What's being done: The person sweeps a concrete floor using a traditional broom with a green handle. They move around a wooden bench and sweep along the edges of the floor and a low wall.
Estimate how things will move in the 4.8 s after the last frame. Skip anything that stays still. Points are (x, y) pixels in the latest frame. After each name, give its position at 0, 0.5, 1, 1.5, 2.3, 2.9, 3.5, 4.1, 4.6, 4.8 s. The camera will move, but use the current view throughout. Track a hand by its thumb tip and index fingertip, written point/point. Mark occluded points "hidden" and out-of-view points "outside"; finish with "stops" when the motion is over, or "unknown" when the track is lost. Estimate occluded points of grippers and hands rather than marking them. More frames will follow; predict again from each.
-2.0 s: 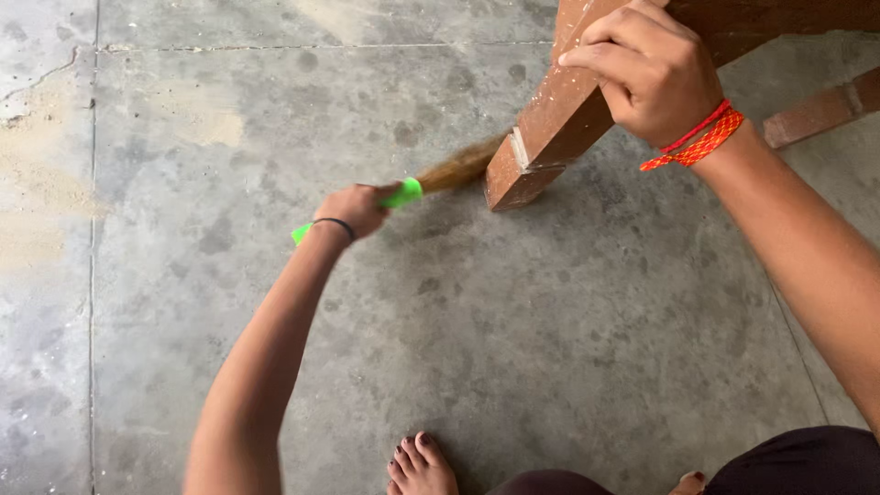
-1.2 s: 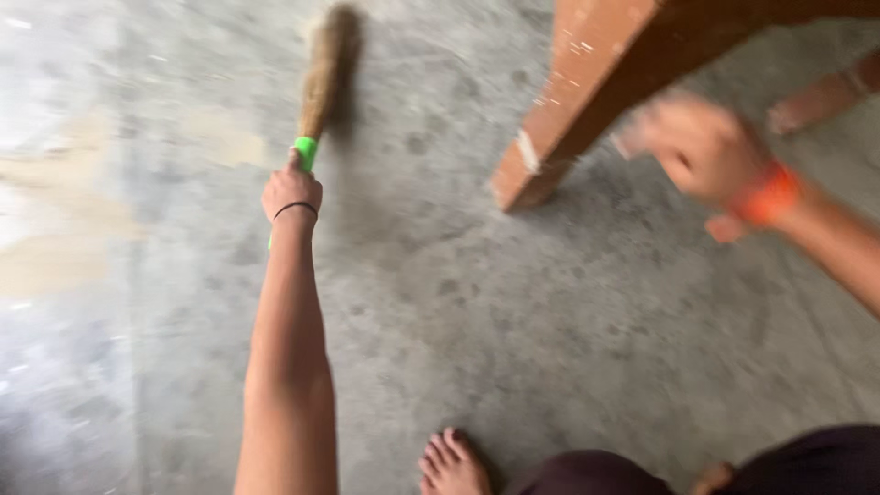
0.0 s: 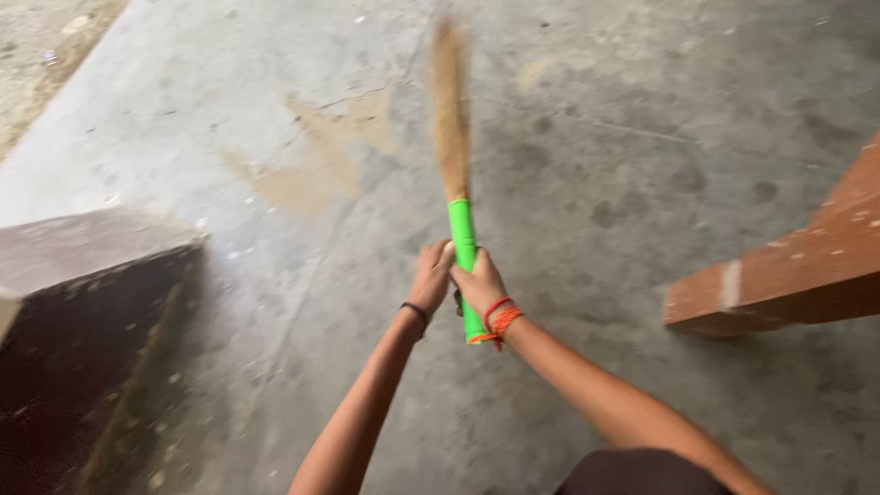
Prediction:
grass broom with green handle: (457, 186) (729, 195) (567, 81) (660, 126) (498, 142) (417, 226) (318, 162) (255, 158) (251, 106) (295, 108)
left hand: (455, 246)/(460, 243) (591, 268)/(578, 238) (480, 237)/(472, 225) (466, 243)/(468, 234) (417, 221)/(417, 209) (377, 264)/(384, 234) (300, 210)/(299, 191) (256, 203)/(246, 181) (315, 159)/(268, 145) (295, 202)/(283, 178)
right hand: (453, 265)/(465, 255) (658, 218)/(693, 227) (563, 163)/(575, 145) (616, 177)/(626, 181) (486, 204)/(496, 197) (444, 336)/(441, 326) (492, 204)/(485, 199) (416, 219)/(411, 216) (332, 190)/(318, 142) (352, 168)/(363, 148)

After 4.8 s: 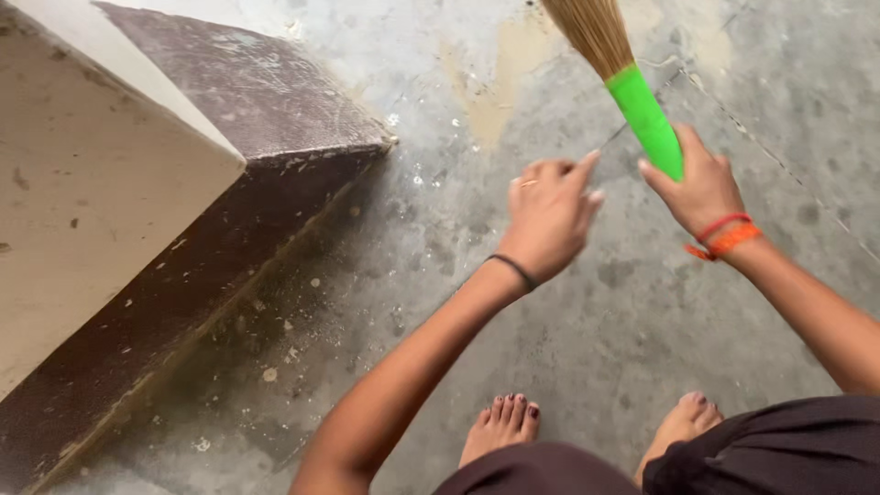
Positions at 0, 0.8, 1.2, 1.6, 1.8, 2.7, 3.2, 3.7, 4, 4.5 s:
grass broom with green handle: (617, 66) (612, 32) (576, 140) (563, 175) (596, 143) (493, 64) outside outside outside outside
left hand: (588, 203)/(587, 165) (450, 150)/(451, 130) (565, 254)/(572, 245) (577, 241)/(586, 238) (603, 251)/(613, 247) (675, 163)/(684, 153) (486, 136)/(486, 130) (474, 84)/(473, 81) (425, 97)/(422, 90) (431, 97)/(432, 90)
right hand: (640, 179)/(661, 159) (659, 82)/(672, 67) (652, 183)/(641, 149) (644, 197)/(623, 167) (674, 184)/(658, 149) (549, 103)/(528, 80) (513, 25)/(478, 1) (452, 19)/outside outside (553, 15)/outside

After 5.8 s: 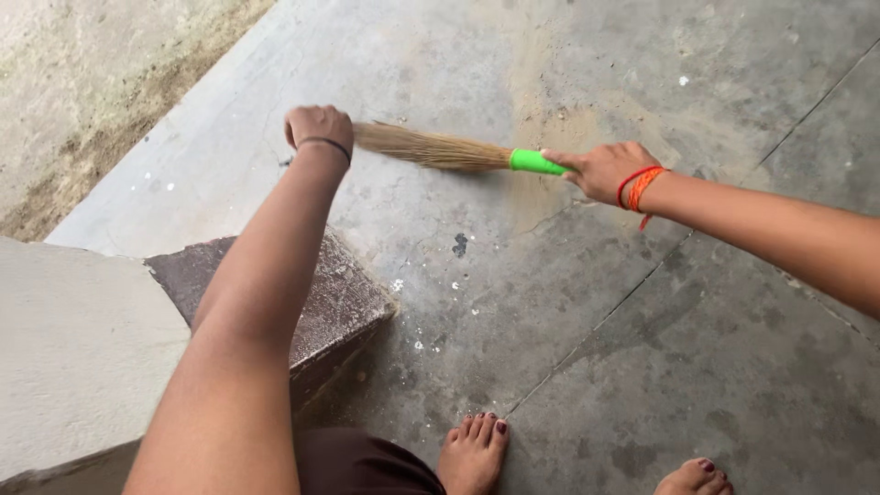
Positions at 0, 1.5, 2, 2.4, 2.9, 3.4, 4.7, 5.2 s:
grass broom with green handle: (494, 157) (661, 49) (718, 85) (707, 83) (775, 150) (597, 25) (596, 58) (728, 239)
left hand: (335, 133)/(334, 138) (442, 172)/(457, 153) (424, 173)/(431, 160) (422, 169)/(433, 154) (481, 189)/(497, 172) (615, 98)/(576, 99) (558, 117)/(556, 89) (636, 267)/(668, 242)
right hand: (565, 177)/(545, 156) (721, 93)/(760, 104) (786, 139)/(824, 140) (780, 143)/(814, 146) (873, 196)/outside (566, 134)/(575, 132) outside (876, 267)/(862, 261)

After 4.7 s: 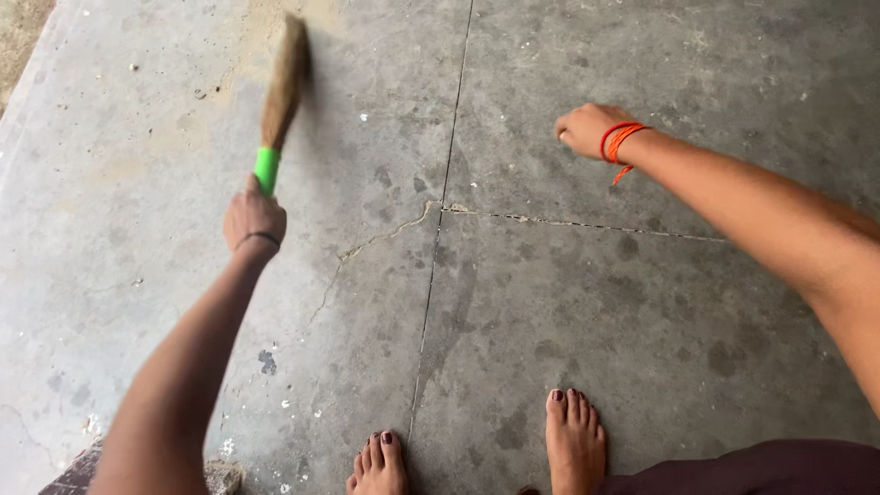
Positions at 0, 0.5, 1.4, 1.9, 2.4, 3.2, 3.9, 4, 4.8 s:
grass broom with green handle: (272, 139) (462, 216) (377, 253) (236, 26) (681, 64) (512, 125) (696, 233) (634, 213) (318, 27)
left hand: (277, 200)/(259, 178) (419, 278)/(427, 243) (346, 318)/(347, 284) (284, 123)/(242, 98) (494, 195)/(507, 172) (454, 223)/(451, 183) (370, 202)/(355, 165) (362, 204)/(348, 165) (327, 102)/(305, 115)
right hand: (569, 135)/(560, 138) (560, 173)/(554, 172) (512, 196)/(500, 198) (420, 189)/(420, 167) (668, 127)/(688, 129) (521, 175)/(537, 141) (644, 291)/(681, 279) (573, 286)/(602, 272) (302, 127)/(336, 90)

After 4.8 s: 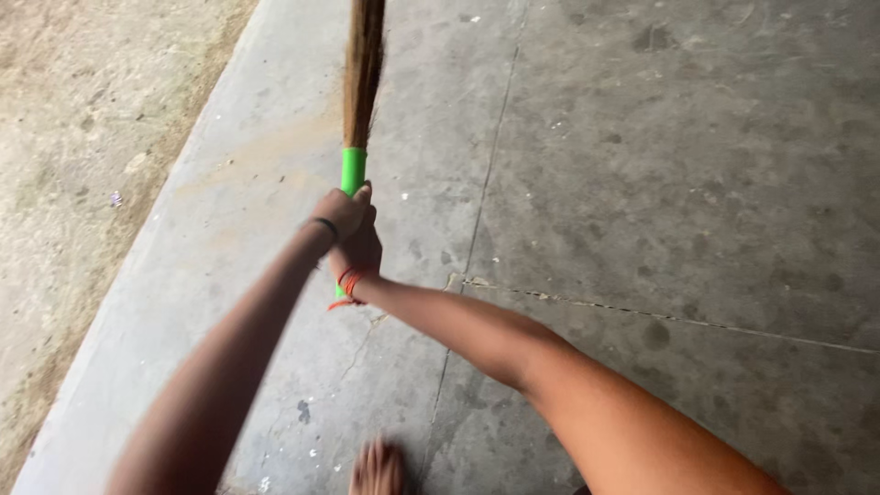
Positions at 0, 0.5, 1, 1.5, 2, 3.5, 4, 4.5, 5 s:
grass broom with green handle: (355, 139) (433, 244) (371, 192) (261, 149) (497, 90) outside (612, 67) outside (551, 51)
left hand: (362, 194)/(348, 202) (390, 281)/(395, 251) (368, 251)/(363, 227) (304, 186)/(270, 170) (477, 193)/(471, 152) (566, 181)/(574, 130) (568, 178)/(577, 124) (564, 185)/(573, 130) (560, 188)/(565, 137)
right hand: (335, 219)/(364, 188) (464, 214)/(456, 220) (561, 213)/(551, 219) (428, 183)/(429, 165) (502, 201)/(523, 191) outside (650, 165)/(660, 118) outside (615, 121)/(618, 88)

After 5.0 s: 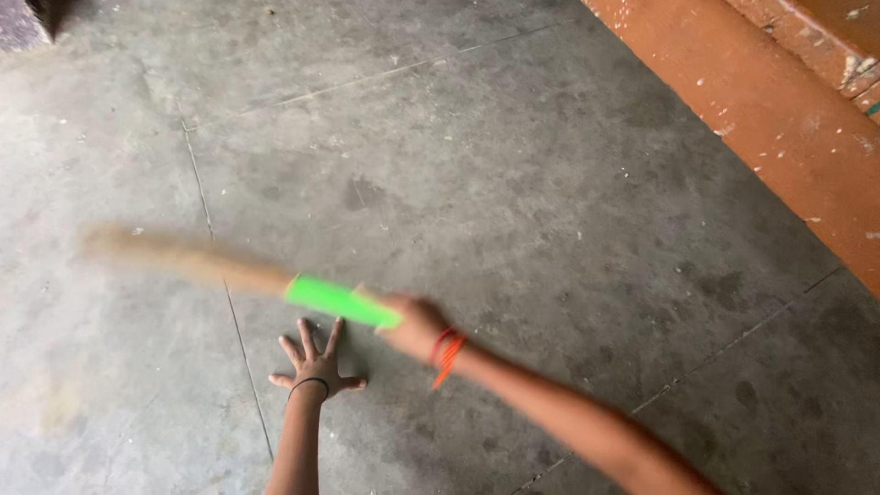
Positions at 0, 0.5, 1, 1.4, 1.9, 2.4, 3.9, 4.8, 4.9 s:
grass broom with green handle: (272, 283) (576, 125) (274, 255) (550, 187) (338, 281) (479, 324) (574, 241) (240, 172) (319, 190)
left hand: (368, 388)/(341, 325) (373, 385)/(346, 316) (372, 386)/(346, 317) (370, 385)/(343, 317) (364, 383)/(335, 318) (139, 406)/(131, 364) (124, 314)/(109, 268) (172, 352)/(163, 348) (163, 372)/(155, 366)
right hand: (386, 320)/(370, 288) (569, 179)/(582, 169) (379, 272)/(360, 246) (551, 277)/(572, 268) (383, 360)/(388, 313) (490, 430)/(492, 410) (561, 320)/(579, 294) (344, 246)/(343, 213) (382, 247)/(393, 219)

